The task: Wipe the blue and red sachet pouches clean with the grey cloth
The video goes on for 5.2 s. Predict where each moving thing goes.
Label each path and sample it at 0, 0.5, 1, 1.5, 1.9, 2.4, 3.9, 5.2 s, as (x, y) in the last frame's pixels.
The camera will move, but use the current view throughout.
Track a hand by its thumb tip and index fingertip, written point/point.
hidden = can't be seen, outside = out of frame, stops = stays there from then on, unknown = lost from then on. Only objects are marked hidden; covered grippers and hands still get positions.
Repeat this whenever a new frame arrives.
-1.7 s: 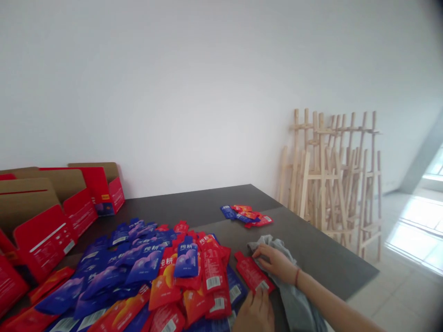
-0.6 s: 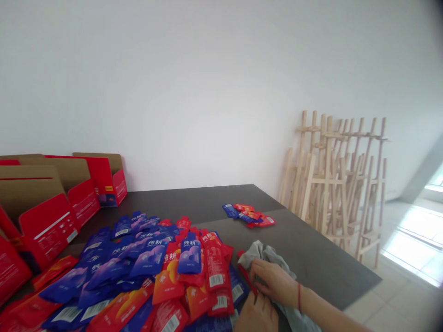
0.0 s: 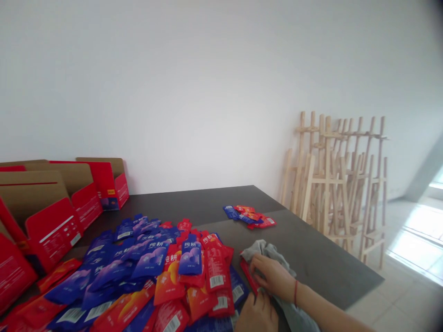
grey cloth: (269, 256) (281, 270) (273, 258) (287, 263) (287, 265) (287, 262) (302, 290) (276, 281)
red sachet pouch: (249, 276) (254, 274) (248, 273) (255, 267) (221, 254) hidden (202, 251) (202, 251)
blue sachet pouch: (230, 212) (230, 212) (230, 212) (230, 212) (230, 212) (230, 212) (263, 282) (248, 266)
left hand: (270, 314)/(270, 304) (271, 315)/(269, 305) (272, 311)/(266, 309) (261, 295)/(267, 285) (219, 247)/(229, 255) unknown
right hand: (257, 277)/(252, 277) (254, 262)/(250, 261) (259, 280)/(254, 281) (261, 244)/(258, 244) (260, 244)/(257, 245) (261, 245)/(257, 246) (271, 269)/(263, 266) (245, 250)/(241, 251)

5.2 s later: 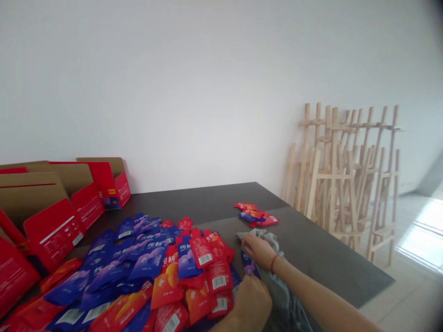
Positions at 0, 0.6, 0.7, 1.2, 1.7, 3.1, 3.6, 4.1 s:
grey cloth: (278, 281) (292, 284) (294, 288) (288, 274) (271, 256) (306, 246) stops
blue sachet pouch: (249, 265) (252, 253) (259, 256) (247, 269) (246, 269) hidden (243, 275) (243, 258)
blue sachet pouch: (249, 218) (249, 218) (249, 218) (249, 218) (249, 218) hidden (248, 247) (258, 257)
left hand: (259, 294)/(259, 289) (253, 272)/(258, 269) (251, 270)/(256, 263) (263, 302)/(265, 299) (268, 304)/(267, 299) unknown
right hand: (246, 248)/(242, 250) (264, 248)/(260, 248) (263, 251)/(258, 246) (260, 278)/(253, 276) (257, 274)/(252, 275) unknown

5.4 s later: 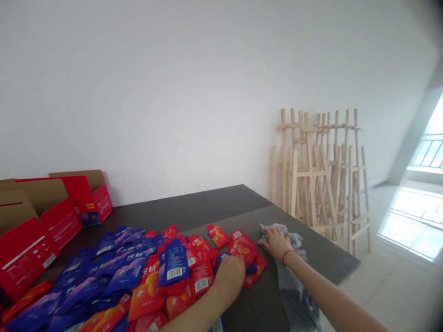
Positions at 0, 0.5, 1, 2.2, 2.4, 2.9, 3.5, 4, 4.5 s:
grey cloth: (292, 272) (275, 266) (283, 268) (264, 275) (264, 275) (267, 271) (283, 290) (287, 298) (265, 286)
blue sachet pouch: (249, 268) (241, 241) (242, 269) (240, 285) (240, 287) (236, 271) (239, 264) (236, 267) (231, 282)
left hand: (238, 268)/(242, 263) (236, 251)/(236, 252) (238, 261)/(235, 236) unknown
right hand: (263, 241)/(262, 229) (258, 283)/(245, 277) (252, 263)/(246, 259) (247, 309)/(242, 312) (240, 278)/(234, 276) (246, 302)/(238, 302) (246, 261)/(243, 261) (251, 268)/(245, 268) (230, 267)/(224, 266)

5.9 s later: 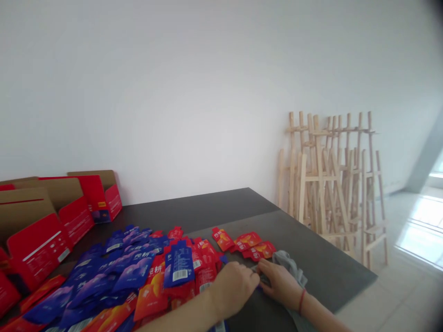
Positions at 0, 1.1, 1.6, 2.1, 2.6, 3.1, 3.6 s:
grey cloth: (289, 272) (287, 268) (275, 273) (268, 282) (276, 285) (296, 285) (291, 294)
blue sachet pouch: (232, 267) (196, 227) stops
red sachet pouch: (223, 239) (226, 237) (239, 261) (249, 284) (249, 278) (240, 262) (252, 253)
left hand: (250, 284)/(251, 287) (241, 260)/(236, 251) (254, 315)/(255, 305) (261, 315)/(259, 302) (255, 313)/(258, 302) (255, 292)/(257, 287) (259, 273)/(261, 267)
right hand: (262, 283)/(257, 280) (256, 258)/(254, 257) (251, 285)/(244, 282) (236, 265)/(233, 262) (246, 259)/(244, 259) (264, 267)/(266, 272) (263, 246)/(261, 253)

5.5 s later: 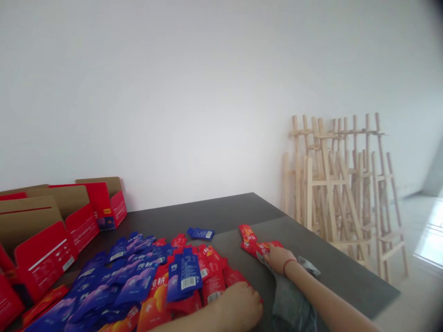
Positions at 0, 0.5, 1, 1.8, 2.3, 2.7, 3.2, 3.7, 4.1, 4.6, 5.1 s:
grey cloth: (291, 295) (297, 292) (293, 286) (308, 307) (296, 296) (287, 288) (288, 306) (311, 317) (302, 311) (290, 302) (295, 305)
red sachet pouch: (235, 279) (235, 292) stops
red sachet pouch: (247, 234) (247, 234) (246, 237) (265, 292) (256, 296) (250, 273) (254, 289) (272, 309) (256, 276) (262, 303) (261, 304)
left hand: (255, 318)/(252, 312) (252, 253)/(254, 251) (248, 250)/(252, 244) (254, 273)/(257, 254) (272, 324)/(271, 320) (276, 329)/(273, 318) (270, 323)/(268, 323) (272, 304)/(276, 294) (268, 315)/(268, 307) (269, 322)/(270, 305) (271, 322)/(269, 309)
right hand: (263, 252)/(261, 251) (263, 277)/(261, 269) (260, 271)/(258, 264) (278, 277)/(271, 269) unknown

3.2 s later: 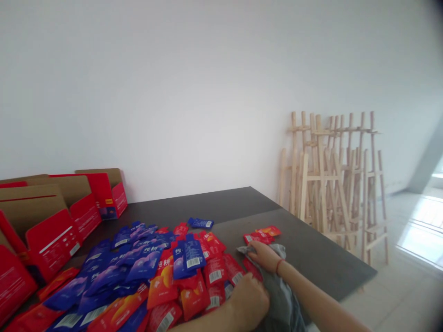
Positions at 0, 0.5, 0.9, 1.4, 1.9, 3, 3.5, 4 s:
grey cloth: (280, 286) (300, 294) (293, 289) (283, 282) (287, 285) (281, 268) (298, 273) (297, 270)
red sachet pouch: (252, 268) (267, 284) (253, 258) (259, 280) (259, 280) (238, 259) (228, 247) (230, 244)
left hand: (264, 299)/(262, 300) (266, 283)/(270, 275) (263, 293)/(263, 286) (264, 299)/(265, 285) (265, 298)/(264, 288) (258, 291)/(257, 290) (246, 270)/(244, 273) (250, 252)/(251, 240)
right hand: (252, 253)/(249, 253) (277, 255)/(272, 261) (263, 275)/(256, 271) (255, 266)/(249, 260) (259, 264)/(254, 261) (256, 275)/(250, 272) (271, 257)/(265, 248) (265, 268)/(258, 258)

